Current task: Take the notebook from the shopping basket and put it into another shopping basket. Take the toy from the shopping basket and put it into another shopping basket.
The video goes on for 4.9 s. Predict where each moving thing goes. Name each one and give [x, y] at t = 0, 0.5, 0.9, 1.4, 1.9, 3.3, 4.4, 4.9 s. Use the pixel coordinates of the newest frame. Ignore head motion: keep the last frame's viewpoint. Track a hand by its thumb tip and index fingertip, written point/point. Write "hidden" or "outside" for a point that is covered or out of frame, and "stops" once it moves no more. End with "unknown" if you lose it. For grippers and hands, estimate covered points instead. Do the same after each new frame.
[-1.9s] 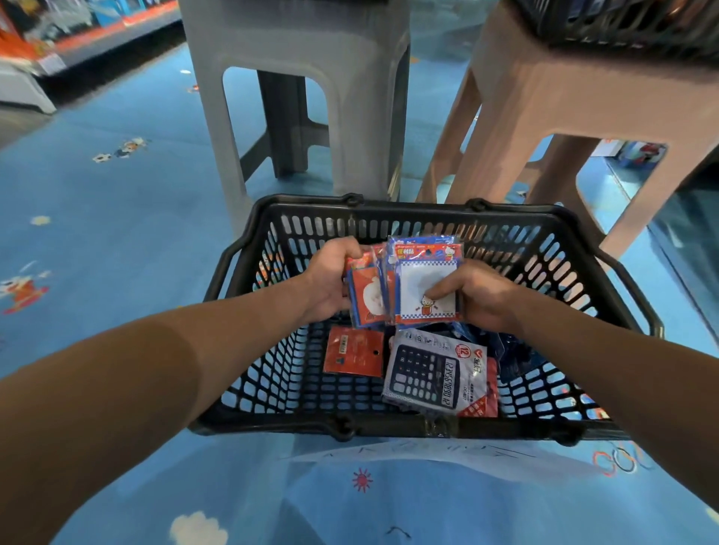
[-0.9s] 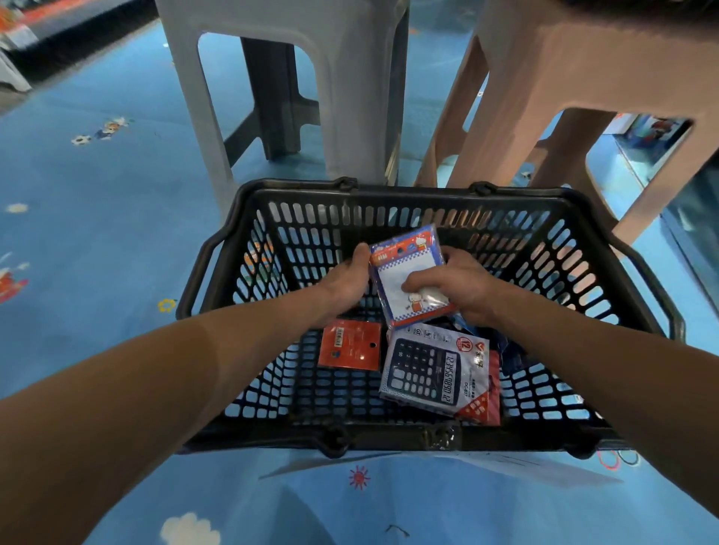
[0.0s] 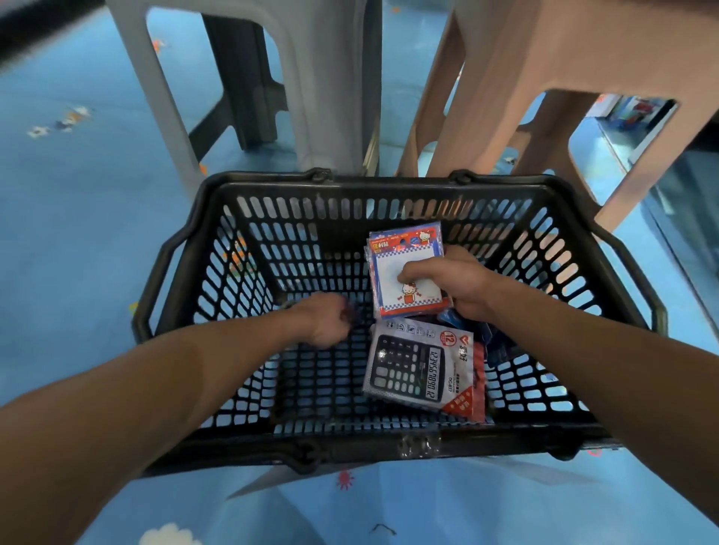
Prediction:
stack of small cartoon notebooks: [407, 271] [389, 267] [372, 241] [397, 103] hidden outside outside hidden
left hand: [337, 330]/[339, 328] [366, 208]/[389, 243] [364, 197]/[379, 221] [410, 157]/[416, 161] unknown
right hand: [399, 281]/[400, 269] [380, 274]/[368, 258] [369, 247]/[354, 221] outside/[382, 44] unknown

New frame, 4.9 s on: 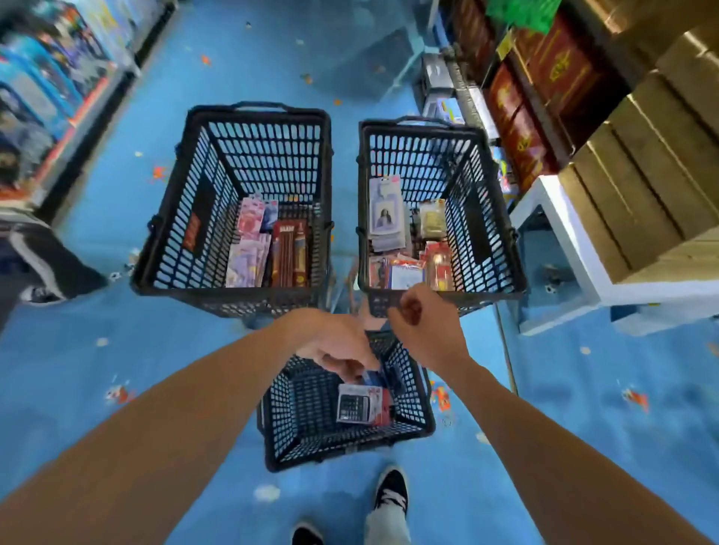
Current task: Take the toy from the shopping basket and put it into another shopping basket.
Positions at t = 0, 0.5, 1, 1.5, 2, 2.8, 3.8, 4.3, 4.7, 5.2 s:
bunch of blue yo-yo toy packs: [373, 379] [373, 379] [368, 373] [376, 368] [370, 368] [337, 376] [323, 384] [325, 378] [329, 372] [329, 382]
single blue yo-yo toy pack: [397, 383] [397, 383] [397, 383] [397, 383] [397, 383] [395, 383] [362, 388] [350, 384] [360, 373] [355, 388]
left hand: [371, 365]/[356, 368] [333, 432]/[323, 429] [364, 371]/[357, 368] [369, 372]/[374, 372] [365, 372]/[360, 368] [338, 376]/[333, 365] [326, 385]/[323, 372] [321, 366]/[327, 380] [315, 373]/[320, 370] [321, 365]/[331, 379]
right hand: [394, 311]/[405, 314] [366, 429]/[368, 418] [370, 387]/[385, 373] [370, 384]/[377, 375] [374, 374]/[372, 369] [386, 391]/[386, 368] [355, 391]/[356, 387] [346, 386]/[346, 383] [354, 375]/[354, 372] [343, 389]/[342, 386]

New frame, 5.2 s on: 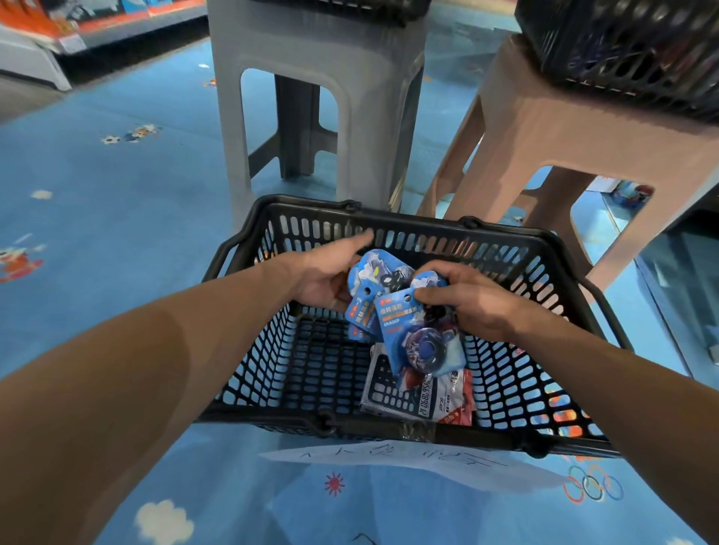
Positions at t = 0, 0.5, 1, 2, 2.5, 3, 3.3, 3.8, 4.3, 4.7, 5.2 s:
bunch of blue yo-yo toy packs: [376, 290] [382, 258] [374, 313] [400, 278] [400, 277] [377, 207] [403, 55] hidden hidden outside outside
single blue yo-yo toy pack: [420, 333] [397, 299] [410, 311] hidden hidden hidden hidden hidden hidden hidden hidden
left hand: [375, 238]/[383, 285] [378, 229]/[393, 260] [392, 255]/[393, 294] [393, 303]/[396, 278] [408, 285]/[394, 263] [383, 218]/[370, 200] [429, 5]/[385, 71] unknown
right hand: [413, 293]/[411, 287] [414, 268]/[406, 270] [403, 271]/[403, 269] [402, 245]/[412, 236] [402, 242]/[411, 231] [381, 189]/[361, 175] [417, 22]/outside unknown

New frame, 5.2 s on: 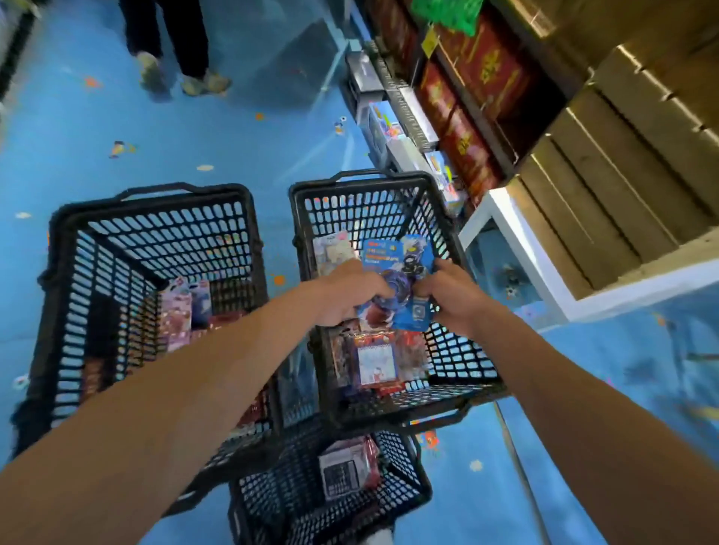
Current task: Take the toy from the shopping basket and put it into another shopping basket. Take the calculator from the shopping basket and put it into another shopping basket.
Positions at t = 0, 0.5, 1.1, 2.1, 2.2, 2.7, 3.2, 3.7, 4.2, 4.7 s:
bunch of blue yo-yo toy packs: [394, 283] [373, 356] [372, 361] [383, 354] [382, 352] [388, 335] stops
left hand: [392, 297]/[383, 290] [382, 358]/[381, 353] [380, 369]/[381, 358] [384, 364]/[370, 343] [385, 377]/[369, 340] [343, 527]/[338, 534] [340, 483]/[321, 472] [334, 463]/[332, 462] [343, 464]/[336, 446] [348, 474]/[339, 456]
right hand: [415, 298]/[402, 278] [393, 350]/[387, 335] [391, 365]/[388, 347] [403, 361]/[416, 326] [406, 372]/[420, 335] [373, 522]/[381, 495] [359, 488]/[367, 467] [352, 445]/[351, 429] [356, 445]/[364, 437] [354, 460]/[364, 450]

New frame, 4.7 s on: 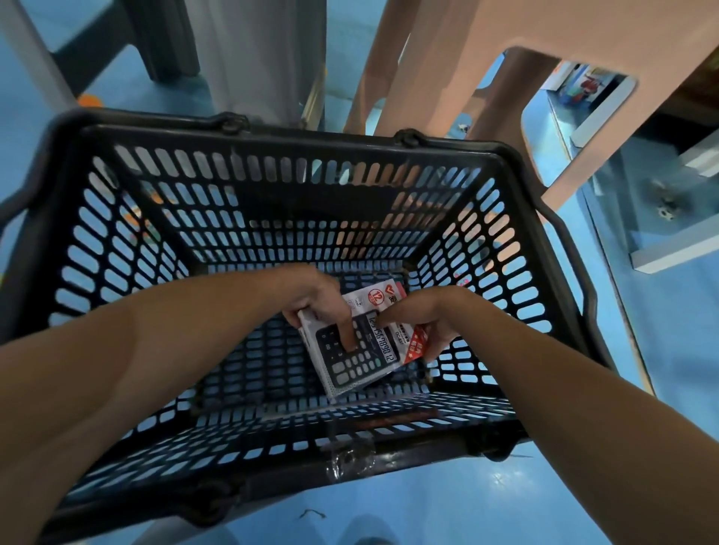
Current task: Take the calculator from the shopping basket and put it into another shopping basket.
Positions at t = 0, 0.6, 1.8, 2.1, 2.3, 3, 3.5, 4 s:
packaged calculators: [359, 338] [316, 310] [265, 245] outside hidden hidden hidden hidden
ruler in pink and clear sleeve: [343, 409] [340, 402] [268, 126] hidden hidden hidden hidden hidden
left hand: [355, 349]/[341, 323] [297, 324]/[295, 306] [246, 125]/[240, 239] unknown
right hand: [376, 329]/[394, 327] [370, 394]/[385, 384] [358, 175]/[367, 154] unknown

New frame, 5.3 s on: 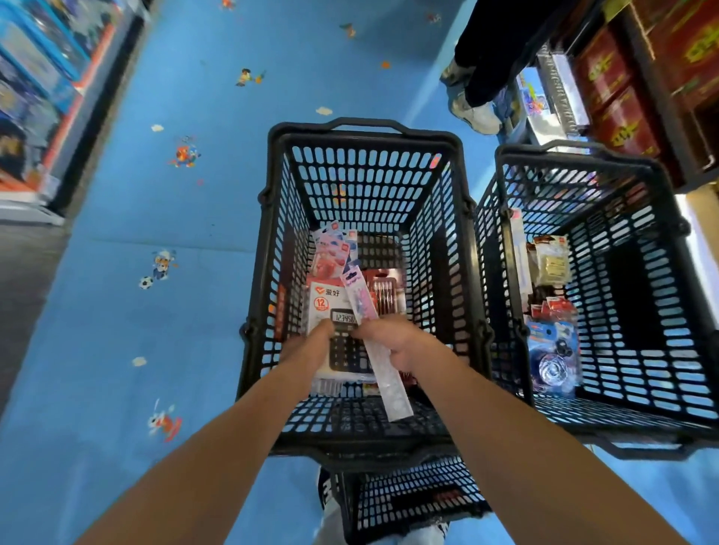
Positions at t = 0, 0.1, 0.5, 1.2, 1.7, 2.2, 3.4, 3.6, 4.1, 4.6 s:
bunch of blue yo-yo toy packs: [552, 357] [552, 357] [552, 357] [552, 357] [552, 357] [552, 357] [551, 362] [551, 366] [546, 365] [568, 352]
packaged calculators: [340, 331] [341, 331] [338, 340] [341, 347] stops
ruler in pink and clear sleeve: [376, 343] [376, 345] [373, 344] [391, 335] [406, 313] stops
left hand: [331, 324]/[320, 336] [331, 323]/[320, 334] [326, 351]/[317, 345] [332, 332]/[312, 298] [401, 278]/[388, 248] [600, 332]/[578, 298] [533, 363]/[529, 360] [535, 368]/[526, 357] [539, 366]/[524, 353] [585, 328]/[534, 316]
right hand: [345, 337]/[354, 331] [348, 338]/[356, 333] [347, 337]/[364, 336] [385, 328]/[391, 327] [433, 283]/[428, 278] [588, 347]/[598, 328] [556, 356]/[554, 351] [556, 359]/[560, 353] [556, 366]/[551, 356] [574, 328]/[562, 337]

